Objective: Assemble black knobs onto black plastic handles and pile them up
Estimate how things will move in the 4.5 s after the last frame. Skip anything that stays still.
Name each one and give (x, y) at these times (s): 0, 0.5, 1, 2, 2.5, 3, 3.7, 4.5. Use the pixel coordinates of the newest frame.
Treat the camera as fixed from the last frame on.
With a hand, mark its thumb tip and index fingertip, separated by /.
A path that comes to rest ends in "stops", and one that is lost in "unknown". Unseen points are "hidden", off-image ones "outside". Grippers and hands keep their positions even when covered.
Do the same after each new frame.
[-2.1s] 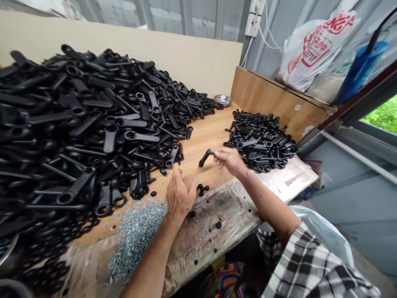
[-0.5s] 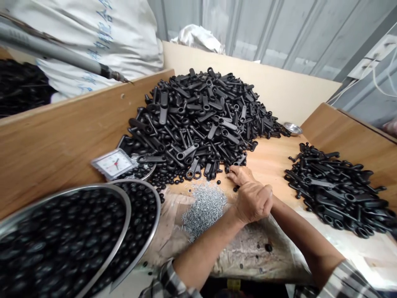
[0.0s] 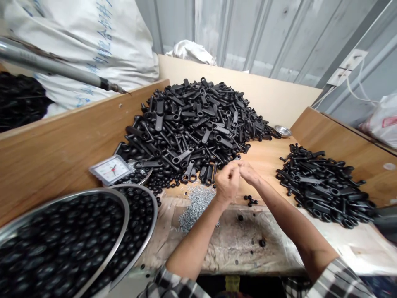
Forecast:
black plastic handle: hidden (234, 177) (223, 171) (232, 180) (236, 175) (238, 173) (242, 174) (274, 162)
left hand: (236, 170)/(238, 172) (237, 165)/(236, 168) (222, 163)/(226, 163) (237, 168)/(237, 173) (245, 177)/(241, 175) (240, 175)/(240, 169) (237, 179)/(235, 169) (244, 175)/(234, 160)
right hand: (231, 167)/(230, 172) (235, 181)/(232, 166) (241, 185)/(235, 182) (253, 170)/(249, 171) (255, 171)/(249, 170) (249, 174)/(245, 171) (251, 172)/(250, 177) (288, 160)/(285, 162)

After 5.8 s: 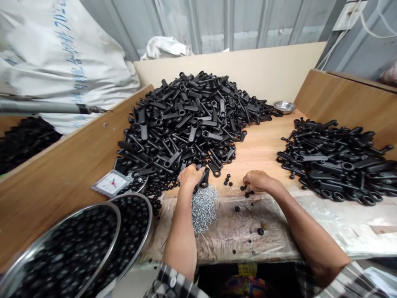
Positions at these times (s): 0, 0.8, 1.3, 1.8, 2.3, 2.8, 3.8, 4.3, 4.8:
black plastic handle: hidden (211, 167) (228, 168) (230, 170) (230, 171) (229, 171) hidden hidden hidden
left hand: (204, 168)/(198, 173) (211, 170)/(212, 165) (234, 177)/(233, 171) unknown
right hand: (250, 191)/(248, 189) (245, 171)/(239, 169) (248, 164)/(244, 160) (241, 167)/(236, 165) (239, 166)/(235, 167) (237, 166)/(235, 169) (253, 183)/(248, 177) (242, 188)/(240, 187) (237, 178)/(232, 178)

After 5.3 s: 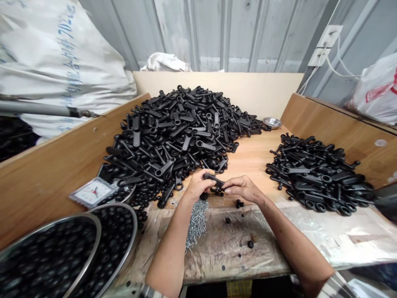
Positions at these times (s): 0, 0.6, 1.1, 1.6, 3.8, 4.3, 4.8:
small black knob: hidden (224, 183) (230, 176) (229, 176) hidden hidden hidden
black plastic handle: hidden hidden (202, 188) (202, 188) (202, 188) (202, 188) (208, 182)
left hand: (215, 183)/(215, 176) (214, 178)/(217, 179) (221, 181)/(224, 175) (221, 182)/(221, 174) (176, 178)/(177, 178) (188, 180)/(187, 181) (206, 187)/(204, 183)
right hand: (227, 192)/(223, 189) (227, 183)/(223, 179) (233, 176)/(229, 174) (231, 175)/(229, 179) (240, 197)/(238, 197) (241, 203)/(239, 201) (238, 189)/(231, 185)

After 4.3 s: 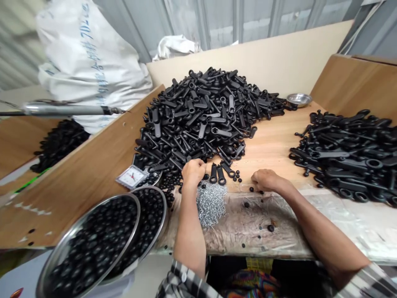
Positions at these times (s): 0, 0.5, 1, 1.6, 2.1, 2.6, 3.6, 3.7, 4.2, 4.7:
black plastic handle: (221, 174) (226, 168) (217, 160) (233, 163) (238, 163) (239, 163) (356, 125) hidden hidden hidden
small black knob: hidden (253, 171) (253, 165) (257, 156) (247, 160) (246, 161) hidden hidden hidden hidden
left hand: (206, 165)/(205, 167) (224, 172)/(222, 169) (219, 166)/(217, 168) (239, 169)/(239, 165) (241, 166)/(242, 162) (240, 168)/(238, 162) (216, 168)/(209, 169) (215, 169)/(210, 169) (209, 164)/(209, 162) (204, 172)/(203, 175)
right hand: (260, 189)/(258, 187) (256, 174)/(249, 171) (258, 167)/(250, 166) (258, 156)/(255, 154) (249, 161)/(246, 159) (248, 161)/(244, 162) (352, 131)/(366, 129) (325, 135)/(331, 129) (255, 186)/(252, 187) (253, 187)/(249, 189)

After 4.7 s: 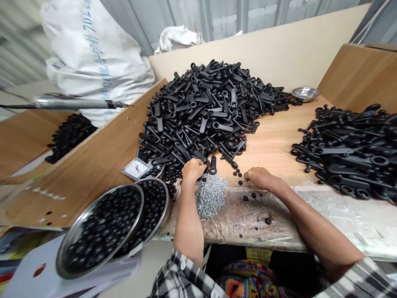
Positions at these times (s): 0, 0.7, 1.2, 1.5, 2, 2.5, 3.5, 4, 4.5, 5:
black plastic handle: (193, 177) (198, 175) (220, 163) (234, 166) (243, 169) (244, 170) (246, 171) (249, 168) (251, 171) (253, 169)
left hand: (205, 166)/(204, 168) (194, 182)/(194, 177) (221, 167)/(223, 159) (236, 167)/(240, 164) (249, 171)/(248, 169) (248, 169)/(249, 173) (249, 169)/(250, 179) (251, 170)/(255, 173) (254, 174)/(257, 170) (254, 173)/(257, 170)
right hand: (252, 181)/(249, 183) (255, 166)/(248, 165) (261, 168)/(254, 166) (255, 173)/(251, 172) (262, 165)/(258, 164) (261, 167)/(257, 161) (259, 164)/(258, 167) (259, 164)/(257, 169) (260, 164)/(260, 172) (257, 165)/(261, 173)

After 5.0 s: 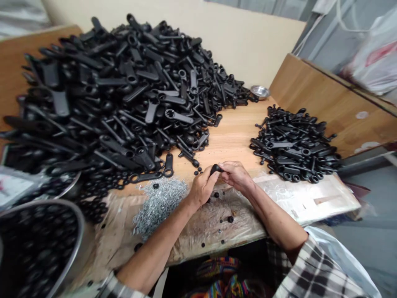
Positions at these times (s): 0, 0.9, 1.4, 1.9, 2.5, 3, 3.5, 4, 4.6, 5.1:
black plastic handle: (169, 165) (169, 165) (169, 165) (169, 165) (172, 163) (174, 162) (178, 162) (202, 172) (204, 168) (204, 169)
small black knob: hidden hidden hidden hidden (238, 154) (222, 166) (221, 170) (211, 170) (218, 166) (224, 164)
left hand: (217, 175)/(220, 169) (238, 209)/(239, 205) (223, 190)/(223, 195) (179, 177)/(187, 183) (170, 168)/(170, 168) (176, 169)/(172, 168) (188, 163)/(185, 162) (209, 170)/(210, 171) stops
right hand: (219, 165)/(223, 173) (241, 158)/(241, 155) (138, 239)/(142, 242) (124, 245)/(128, 247) (237, 152)/(236, 148) (224, 170)/(222, 164) (224, 174)/(218, 168) (213, 175)/(206, 167) (212, 178)/(208, 178) (223, 167)/(220, 164)

